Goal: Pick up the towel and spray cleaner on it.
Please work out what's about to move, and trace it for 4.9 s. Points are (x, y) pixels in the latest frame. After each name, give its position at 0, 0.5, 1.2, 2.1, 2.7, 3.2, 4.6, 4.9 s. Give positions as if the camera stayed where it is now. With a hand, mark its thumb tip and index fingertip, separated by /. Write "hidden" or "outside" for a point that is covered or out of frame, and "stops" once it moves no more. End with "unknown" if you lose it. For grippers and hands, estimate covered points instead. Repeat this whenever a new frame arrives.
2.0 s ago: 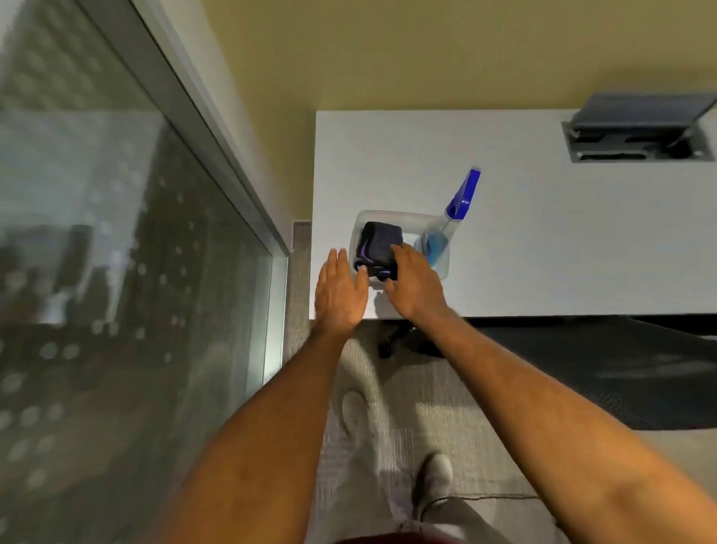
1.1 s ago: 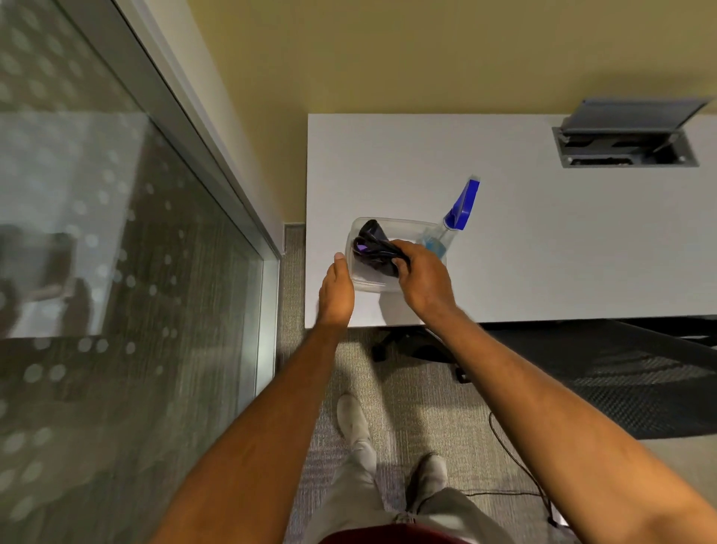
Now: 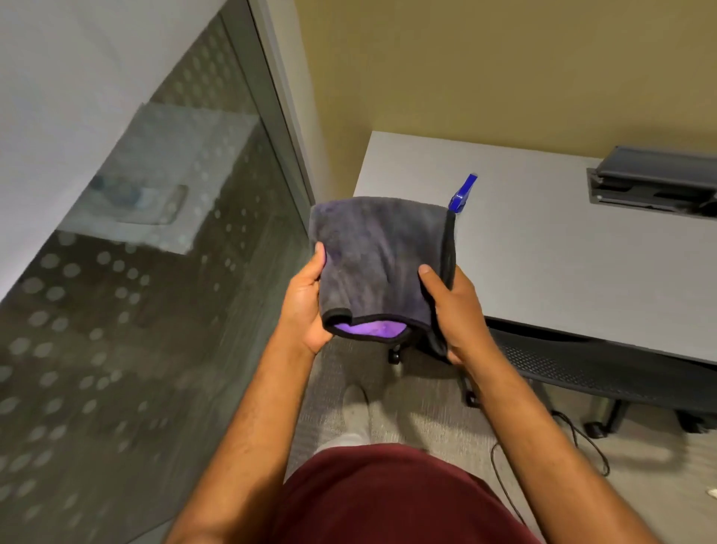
gray and purple towel: (381, 265) (359, 268) (399, 303) (388, 299) (387, 291) (352, 268) (329, 199) (327, 204)
spray bottle with blue trigger: (455, 213) (455, 213) (455, 213) (455, 213) (455, 213) (455, 213) (420, 215) (401, 258)
left hand: (327, 247)/(361, 246) (313, 249)/(340, 248) (392, 285)/(394, 242) (365, 247)/(374, 241) (372, 251)/(383, 257) (333, 240)/(347, 243) (299, 169)/(311, 169) (297, 169)/(310, 169)
right hand: (422, 266)/(420, 253) (401, 294)/(406, 262) (393, 255)/(394, 233) (407, 231)/(400, 237) (405, 207)/(397, 223) (454, 219)/(470, 217) (407, 152)/(406, 145) (357, 203)/(364, 204)

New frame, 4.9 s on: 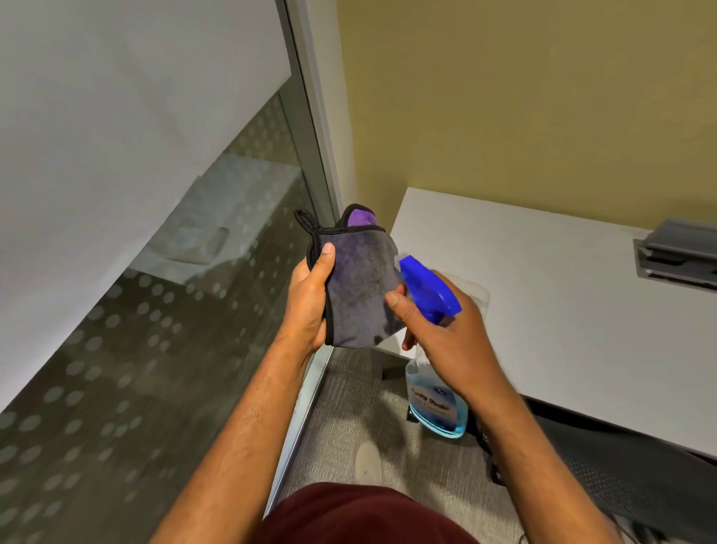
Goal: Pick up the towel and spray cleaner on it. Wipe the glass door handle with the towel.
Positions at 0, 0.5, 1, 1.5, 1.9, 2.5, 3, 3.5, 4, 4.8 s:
gray and purple towel: (358, 280) (357, 289) (356, 286) (340, 275) (342, 271) (341, 265) (354, 281) (356, 299) (352, 302) (314, 391)
spray bottle with blue trigger: (432, 357) (433, 377) (439, 369) (466, 369) (439, 380) (460, 370) (480, 281) (475, 291) (474, 301) (470, 294)
left hand: (333, 247)/(345, 244) (327, 251)/(342, 249) (317, 250)/(334, 248) (295, 242)/(317, 239) (299, 236)/(318, 237) (295, 233)/(314, 232) (315, 246)/(334, 246) (328, 262)/(343, 264) (324, 266)/(338, 268) (304, 364)/(317, 355)
right hand: (391, 297)/(397, 298) (384, 303)/(391, 309) (413, 281)/(413, 284) (451, 270)/(448, 286) (394, 300)/(407, 325) (443, 274)/(441, 287) (481, 225)/(495, 220) (464, 256)/(485, 253) (460, 276)/(501, 261) (339, 387)/(340, 346)

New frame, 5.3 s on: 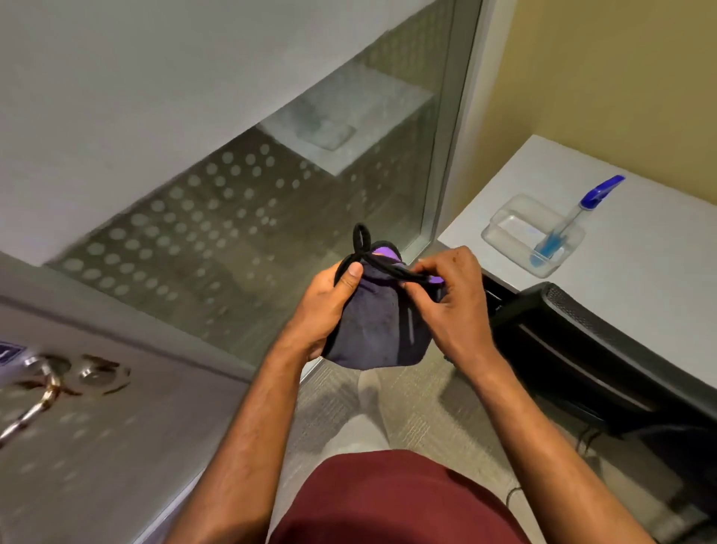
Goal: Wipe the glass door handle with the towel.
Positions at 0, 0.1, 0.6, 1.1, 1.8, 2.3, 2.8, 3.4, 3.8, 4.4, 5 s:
gray and purple towel: (379, 314) (363, 323) (222, 370) (61, 428) outside outside (10, 452) outside (29, 346) outside outside
left hand: (363, 263)/(379, 261) (340, 275)/(356, 269) (199, 343)/(192, 301) (33, 419)/(47, 400) outside outside outside outside outside outside outside
right hand: (406, 284)/(413, 274) (386, 291)/(393, 282) (230, 319)/(221, 303) (80, 388)/(53, 386) outside/(0, 453) outside outside outside (5, 380)/outside outside outside

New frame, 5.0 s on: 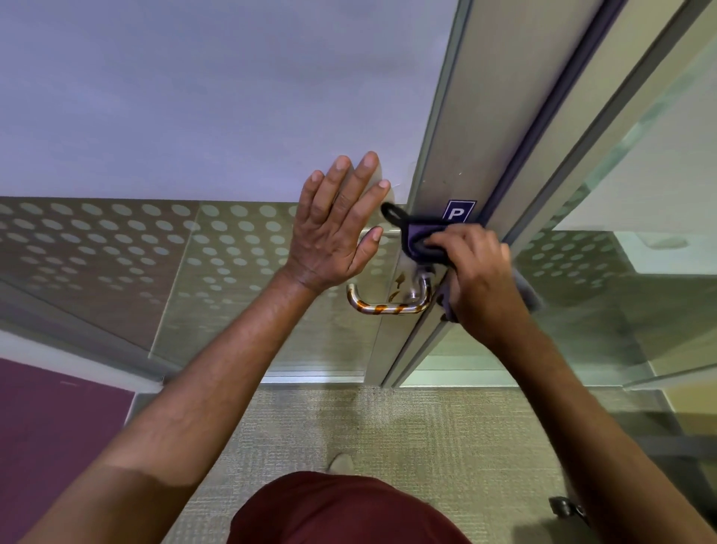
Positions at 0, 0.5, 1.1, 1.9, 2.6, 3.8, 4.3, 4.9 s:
gray and purple towel: (448, 252) (464, 282) (455, 286) (441, 278) (443, 289) (430, 315) (409, 318) (381, 310)
right hand: (453, 264)/(432, 239) (425, 280)/(409, 263) (431, 283)/(421, 265) (422, 281)/(407, 258) (435, 287)/(424, 263) (440, 298)/(420, 274) (413, 309)/(415, 281) (354, 332)/(379, 291)

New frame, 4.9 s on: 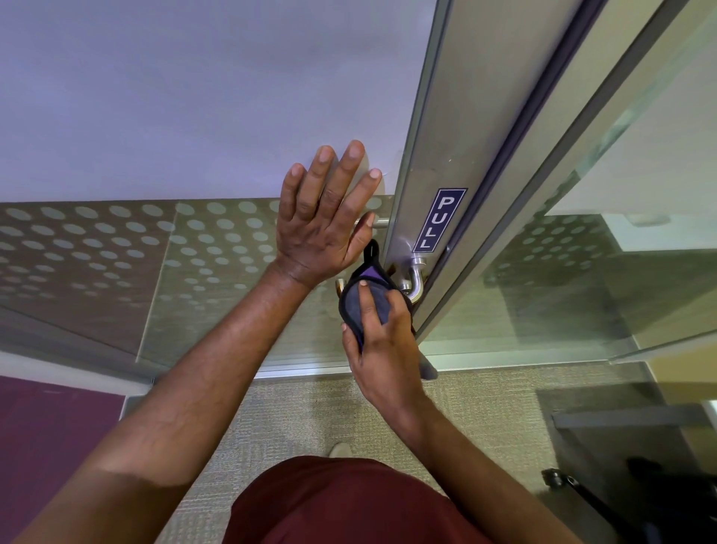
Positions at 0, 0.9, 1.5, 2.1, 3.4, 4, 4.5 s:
gray and purple towel: (372, 305) (353, 311) (360, 305) (353, 303) (387, 335) (393, 343) (397, 308)
right hand: (346, 329)/(370, 285) (343, 296)/(344, 301) (345, 290)/(344, 294) (361, 312)/(340, 278) (424, 290)/(411, 284) (418, 302)/(432, 282) (392, 297)/(397, 270)

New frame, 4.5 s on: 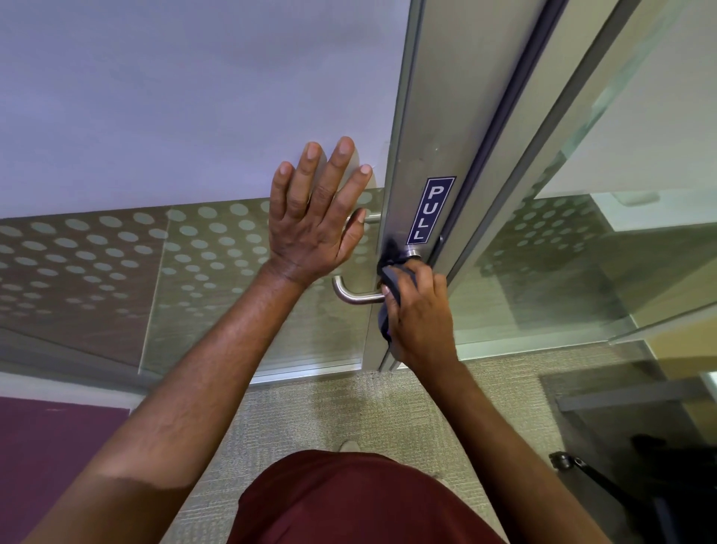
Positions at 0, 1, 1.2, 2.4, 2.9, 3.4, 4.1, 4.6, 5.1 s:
gray and purple towel: (394, 301) (411, 325) (418, 305) (401, 320) (403, 313) (401, 310) (381, 325) (365, 330) (389, 351)
right hand: (389, 290)/(392, 263) (428, 308)/(437, 279) (437, 284)/(445, 260) (408, 334)/(410, 302) (426, 299)/(429, 269) (414, 316)/(418, 279) (395, 316)/(401, 298) (378, 324)/(377, 305) (396, 339)/(394, 328)

